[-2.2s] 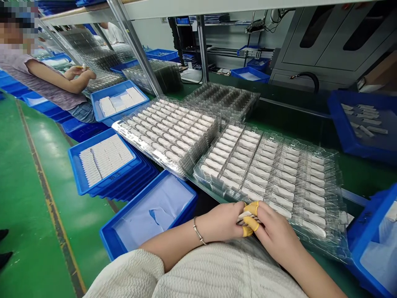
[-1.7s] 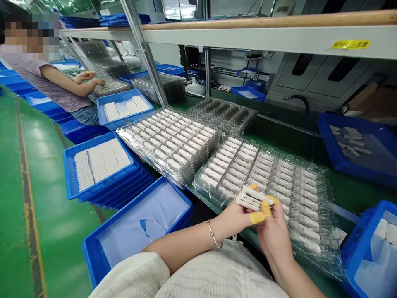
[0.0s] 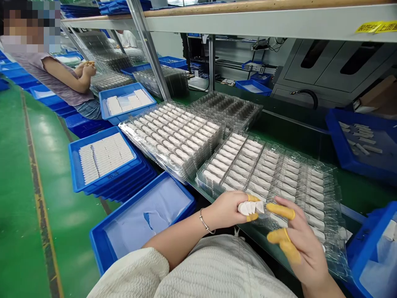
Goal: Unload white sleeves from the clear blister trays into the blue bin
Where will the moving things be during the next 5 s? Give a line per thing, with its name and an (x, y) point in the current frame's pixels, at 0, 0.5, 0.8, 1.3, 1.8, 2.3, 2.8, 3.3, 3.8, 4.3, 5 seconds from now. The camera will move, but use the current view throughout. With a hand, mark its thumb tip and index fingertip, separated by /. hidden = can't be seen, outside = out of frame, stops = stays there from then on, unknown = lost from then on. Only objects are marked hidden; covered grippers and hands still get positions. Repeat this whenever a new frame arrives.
bunch of white sleeves: (251, 208) (251, 212) (249, 207) (240, 197) (236, 195) (236, 194) (233, 192) (227, 193) (214, 180) (212, 181) (228, 190)
white sleeve: hidden hidden hidden (259, 202) (259, 203) (262, 207) (255, 206) (247, 208) (249, 162) (246, 158) (246, 159)
left hand: (259, 220)/(259, 209) (259, 223)/(260, 211) (259, 219)/(259, 209) (259, 208)/(259, 200) (254, 204)/(253, 203) (253, 200)/(253, 198) (248, 195)/(249, 195) (240, 201)/(243, 204) (226, 178)/(227, 174) (222, 179)/(224, 175) (239, 198)/(246, 186)
right hand: (280, 243)/(268, 243) (267, 216)/(264, 209) (262, 218)/(264, 213) (260, 214)/(259, 216) (264, 217)/(267, 224) (264, 213)/(261, 210) (261, 204)/(253, 204) (248, 194)/(248, 206) (251, 175)/(250, 171) (251, 157)/(251, 161) (241, 206)/(237, 203)

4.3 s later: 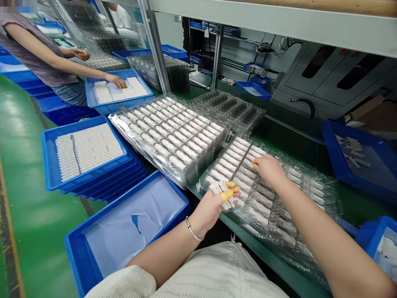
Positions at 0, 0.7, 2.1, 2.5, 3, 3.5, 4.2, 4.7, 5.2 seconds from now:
bunch of white sleeves: (221, 192) (241, 205) (235, 199) (243, 208) (236, 203) (223, 197) (237, 206) (240, 205) (237, 203)
white sleeve: hidden hidden (273, 211) (268, 225) (252, 209) (250, 169) (256, 175) stops
left hand: (233, 191)/(234, 185) (257, 218)/(260, 202) (257, 206)/(252, 197) (265, 217)/(263, 213) (255, 206)/(251, 205) (240, 198)/(239, 188) (259, 222)/(265, 199) (267, 217)/(260, 207) (263, 209)/(255, 209)
right hand: (258, 165)/(256, 168) (254, 223)/(249, 219) (272, 212)/(267, 213) (266, 218)/(261, 225) (254, 219)/(250, 212) (256, 172)/(255, 175) (251, 227)/(244, 221) (268, 225)/(265, 228) (275, 220)/(266, 223)

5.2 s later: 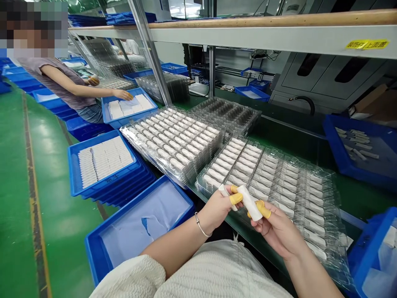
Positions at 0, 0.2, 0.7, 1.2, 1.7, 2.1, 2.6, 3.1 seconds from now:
bunch of white sleeves: (225, 193) (223, 192) (214, 187) (210, 187) (239, 198) (246, 200) (250, 202) (249, 207)
white sleeve: (250, 203) (247, 201) (248, 178) (238, 173) stops
left hand: (245, 195)/(242, 198) (243, 195)/(239, 197) (231, 187)/(231, 179) (224, 185)/(227, 179) (246, 208)/(246, 187) (250, 206)/(249, 199) (249, 197)/(246, 203) (246, 202)/(246, 205)
right hand: (258, 205)/(253, 211) (254, 204)/(252, 210) (253, 185)/(252, 181) (248, 175)/(245, 179) (247, 210)/(244, 209) (254, 209)/(253, 214) (260, 201)/(258, 210) (254, 199)/(254, 210)

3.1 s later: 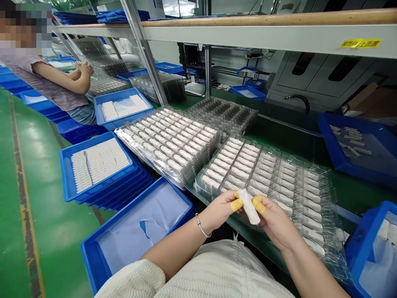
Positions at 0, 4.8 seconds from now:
right hand: (253, 200)/(254, 210) (363, 220)/(367, 214)

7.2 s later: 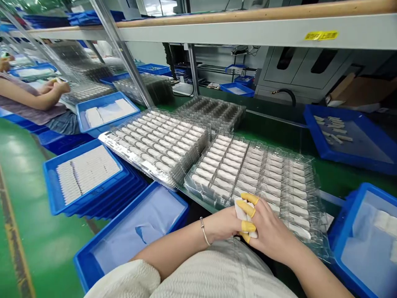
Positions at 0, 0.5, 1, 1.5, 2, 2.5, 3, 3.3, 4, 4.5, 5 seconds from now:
bunch of white sleeves: (244, 217) (242, 214) (242, 210) (244, 218) (245, 213) (245, 215) (248, 214) (249, 212) (246, 210) (259, 193) (244, 202)
left hand: (257, 231)/(258, 227) (249, 228)/(249, 219) (252, 230)/(253, 220) (255, 239)/(259, 229) (245, 223)/(247, 214) (245, 222)/(245, 218) (240, 219)/(243, 216) (240, 219)/(243, 212) (241, 218)/(241, 214) (262, 219)/(254, 183) (256, 212)/(258, 197)
right hand: (247, 229)/(238, 205) (246, 219)/(241, 209) (245, 217)/(243, 214) (245, 223)/(248, 227) (246, 217)/(245, 212) (248, 219)/(241, 207) (246, 217)/(241, 209) (247, 214)/(246, 212) (249, 215)/(244, 205) (273, 194)/(268, 192) (249, 207)/(247, 198)

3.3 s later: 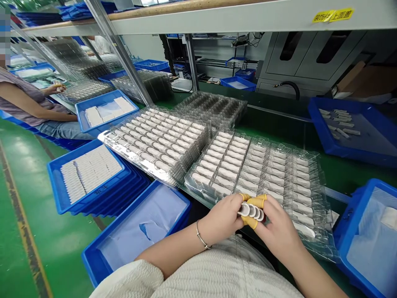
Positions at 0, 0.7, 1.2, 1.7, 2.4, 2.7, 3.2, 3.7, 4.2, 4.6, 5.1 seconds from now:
bunch of white sleeves: (251, 211) (248, 209) (261, 192) (245, 201) (236, 213) (210, 209) (217, 207) (220, 209) (218, 203) (214, 193) (187, 175)
white sleeve: hidden hidden hidden hidden hidden (237, 210) (239, 215) (236, 225) (238, 209) (248, 201) (239, 177)
left hand: (241, 218)/(245, 211) (243, 217)/(243, 213) (265, 220)/(256, 182) (258, 212)/(260, 196) (243, 233)/(250, 212) (228, 227)/(234, 209) (232, 218)/(237, 211) (235, 223)/(239, 214) (236, 209)/(236, 206) (229, 195)/(228, 187) (195, 174)/(197, 166)
right hand: (249, 213)/(248, 211) (251, 214)/(246, 204) (276, 193)/(271, 191) (251, 206)/(249, 197) (242, 219)/(238, 206) (237, 218)/(233, 215) (243, 222)/(238, 225) (236, 219)/(240, 203) (237, 221)/(239, 202) (252, 206)/(243, 201) (242, 185)/(241, 178)

